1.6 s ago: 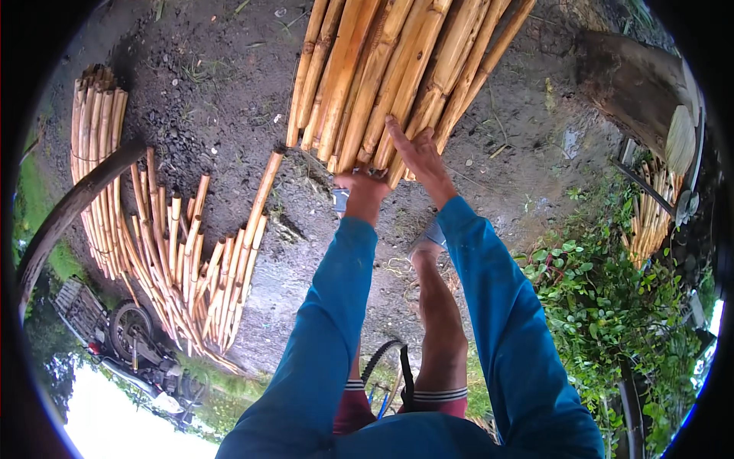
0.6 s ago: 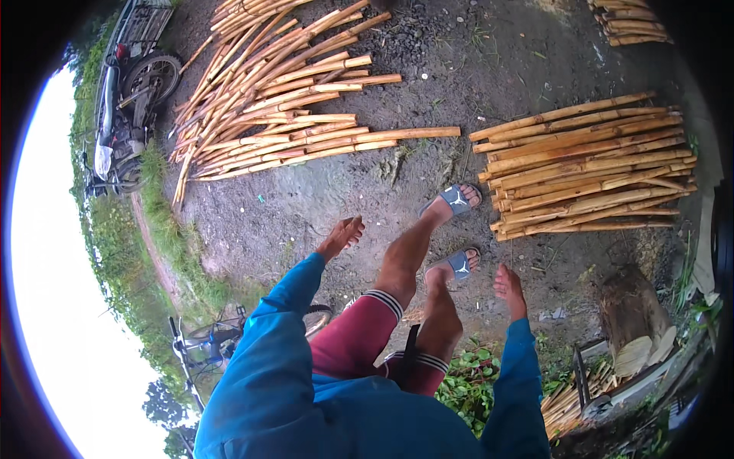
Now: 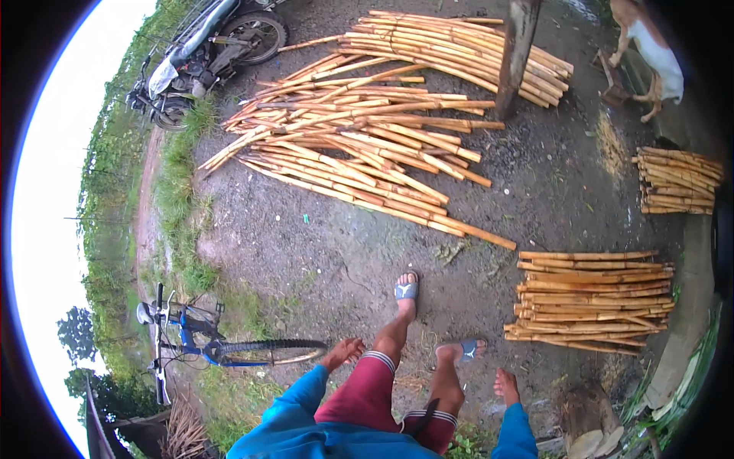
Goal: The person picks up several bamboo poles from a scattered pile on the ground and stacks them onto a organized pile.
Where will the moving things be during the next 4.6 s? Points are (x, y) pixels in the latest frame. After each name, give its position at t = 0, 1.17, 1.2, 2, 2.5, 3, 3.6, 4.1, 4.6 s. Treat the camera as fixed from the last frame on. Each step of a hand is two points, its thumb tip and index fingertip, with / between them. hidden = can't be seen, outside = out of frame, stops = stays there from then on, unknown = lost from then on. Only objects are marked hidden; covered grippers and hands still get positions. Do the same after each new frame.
pair of bamboo poles: hidden hidden hidden hidden (339, 114) (339, 114) (331, 126) (330, 123) (349, 192)
left hand: (358, 341)/(362, 350) (330, 305)/(344, 316) (330, 306)/(344, 316) (301, 300)/(316, 312) (300, 293)/(311, 303) (320, 306)/(332, 319) (326, 296)/(338, 306) (312, 270)/(325, 284) (338, 200)/(362, 196)
right hand: (497, 369)/(494, 376) (478, 273)/(484, 285) (480, 268)/(486, 280) (372, 238)/(383, 249) (409, 188)/(420, 188) (419, 122)/(418, 105) (417, 125)/(414, 108) (398, 146)/(403, 134) (352, 195)/(365, 188)

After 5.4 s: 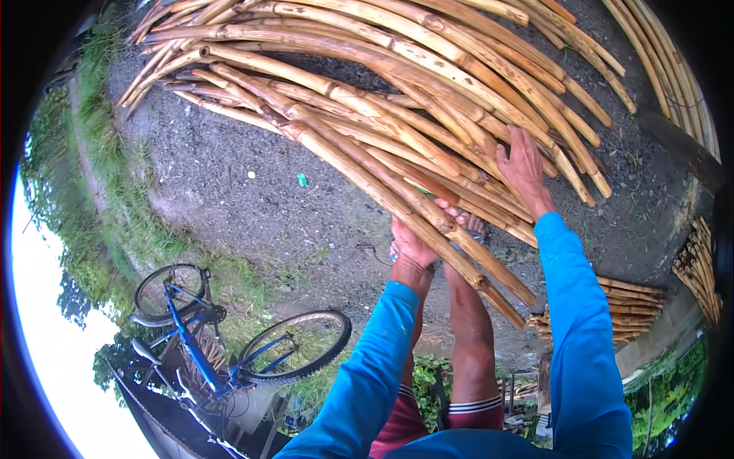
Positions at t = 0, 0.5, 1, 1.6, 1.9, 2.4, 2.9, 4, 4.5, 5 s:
pair of bamboo poles: (373, 178) (388, 193) (404, 212) (414, 209) (417, 207) (414, 201) (391, 214) (398, 343) (397, 332) (412, 357)
pale bamboo pole: (373, 61) (373, 61) (448, 95) (465, 91) (466, 101) (430, 146) (393, 162) (410, 280) (415, 289) (426, 315)
left hand: (395, 201)/(445, 201) (391, 209)/(436, 202) (400, 201)/(438, 203) (404, 193)/(441, 197) (411, 191)/(442, 192) (394, 190)/(438, 189) (374, 229)/(408, 207) (379, 298)/(397, 284) (395, 330)/(417, 310) (388, 344)/(412, 319)
right hand: (502, 146)/(512, 128) (477, 147)/(499, 150) (527, 167)/(542, 154) (548, 168)/(561, 145) (533, 171)/(550, 150) (503, 246)/(510, 218) (477, 302)/(487, 271) (414, 387)/(431, 333) (427, 402)/(458, 363) (418, 407)/(444, 376)

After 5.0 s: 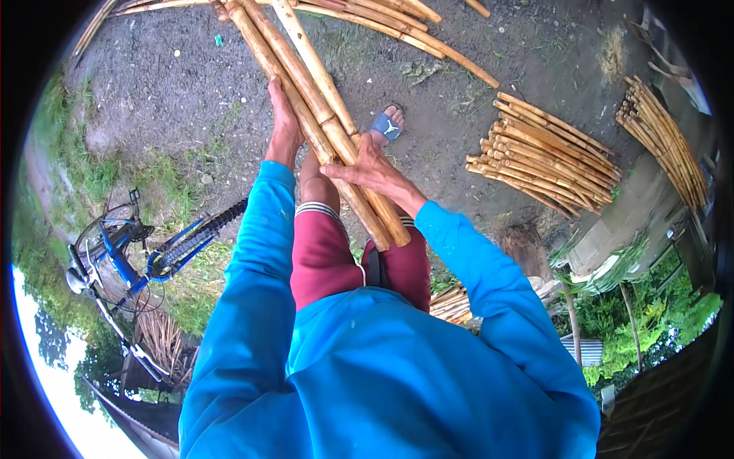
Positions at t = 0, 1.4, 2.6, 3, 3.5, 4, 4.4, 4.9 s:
pair of bamboo poles: (306, 106) (314, 79) (541, 196) (590, 230) (584, 239) (578, 221) (577, 215) (582, 222)
pale bamboo pole: (318, 71) (337, 58) (559, 209) (585, 221) (563, 206) (559, 197) (556, 197) (557, 213)
left hand: (273, 75)/(302, 71) (326, 135)/(351, 134) (463, 209)/(462, 229) (543, 174)/(529, 187) (570, 177)/(554, 169) (551, 168)/(555, 146) (547, 170)/(549, 144) (539, 163)/(550, 141)
right hand: (327, 174)/(358, 148) (359, 233)/(402, 197) (425, 275)/(445, 279) (504, 189)/(499, 205) (536, 166)/(523, 178) (529, 154)/(521, 167) (522, 157)/(520, 170) (519, 177)/(515, 177)

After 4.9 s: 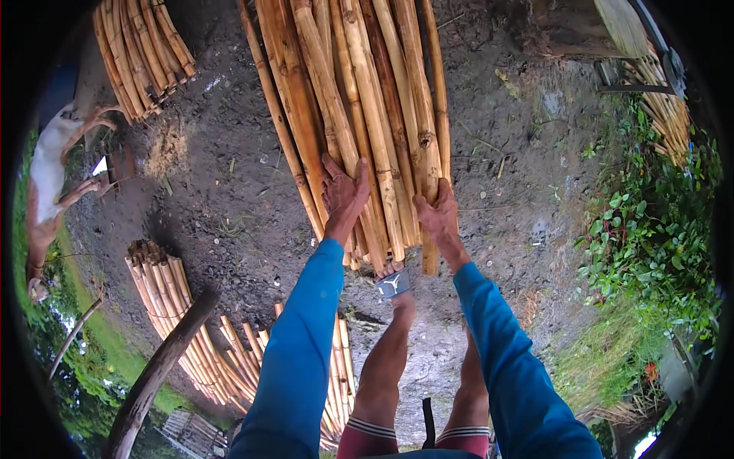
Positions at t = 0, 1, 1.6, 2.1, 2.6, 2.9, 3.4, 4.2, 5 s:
pair of bamboo poles: (342, 132) (377, 172) (377, 172) (377, 172) hidden hidden hidden hidden hidden
pale bamboo pole: (422, 109) (425, 155) (423, 126) (423, 126) hidden hidden hidden hidden hidden
left hand: (367, 160)/(321, 155) (355, 253)/(337, 242) (334, 298)/(335, 293) (362, 341)/(367, 343) (338, 298)/(347, 299) (301, 279)/(314, 280) (346, 356)/(353, 351) (396, 434)/(401, 419) (377, 449)/(387, 432)
right hand: (417, 195)/(426, 182) (412, 200)/(430, 176) (420, 197)/(424, 191) (501, 321)/(501, 322) (548, 393)/(533, 388) (496, 406)/(488, 405) (558, 373)/(547, 368) (580, 356)/(576, 361) (545, 371)/(543, 370)

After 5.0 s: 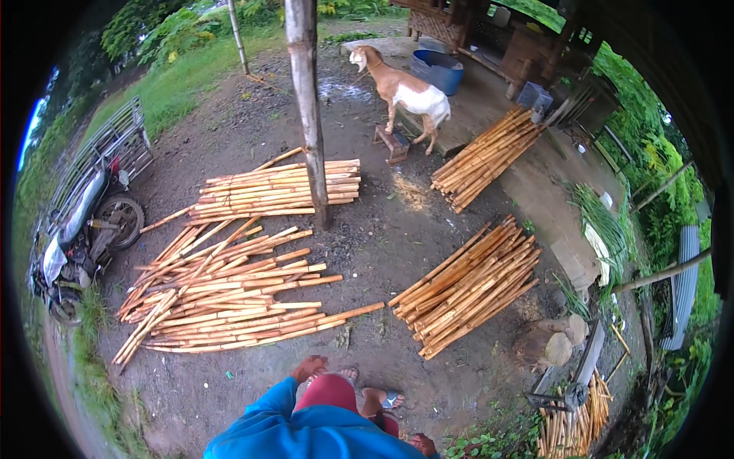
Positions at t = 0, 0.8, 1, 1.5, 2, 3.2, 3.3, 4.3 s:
left hand: (325, 358)/(327, 364) (300, 383)/(307, 387) (311, 403)/(314, 407) (317, 439)/(322, 441) (317, 438)/(324, 440) (313, 440)/(321, 443) stops
right hand: (420, 430)/(415, 434) (425, 419)/(424, 425) (437, 424)/(431, 426) (458, 408)/(455, 410) (450, 406)/(449, 408) (450, 402)/(446, 405) (451, 402)/(447, 404) (448, 419)/(444, 422)

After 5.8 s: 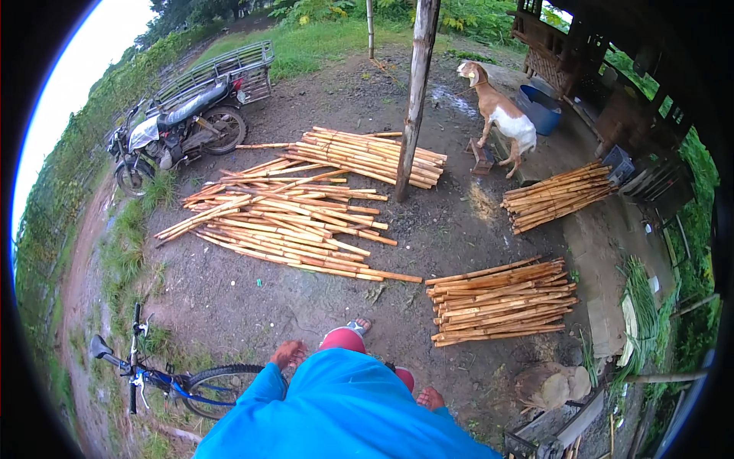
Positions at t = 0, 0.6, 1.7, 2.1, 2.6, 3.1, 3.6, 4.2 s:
left hand: (302, 343)/(306, 349) (309, 359)/(314, 362) (304, 320)/(309, 327) (287, 325)/(293, 332) (278, 324)/(284, 331) (267, 311)/(276, 320) (259, 316)/(269, 322) (245, 247)/(252, 255)
right hand: (427, 386)/(422, 389) (438, 386)/(434, 391) (427, 380)/(421, 384) (405, 323)/(407, 330) (415, 332)/(416, 338) (396, 290)/(399, 299) (375, 239)/(379, 248) (380, 310)/(378, 319)

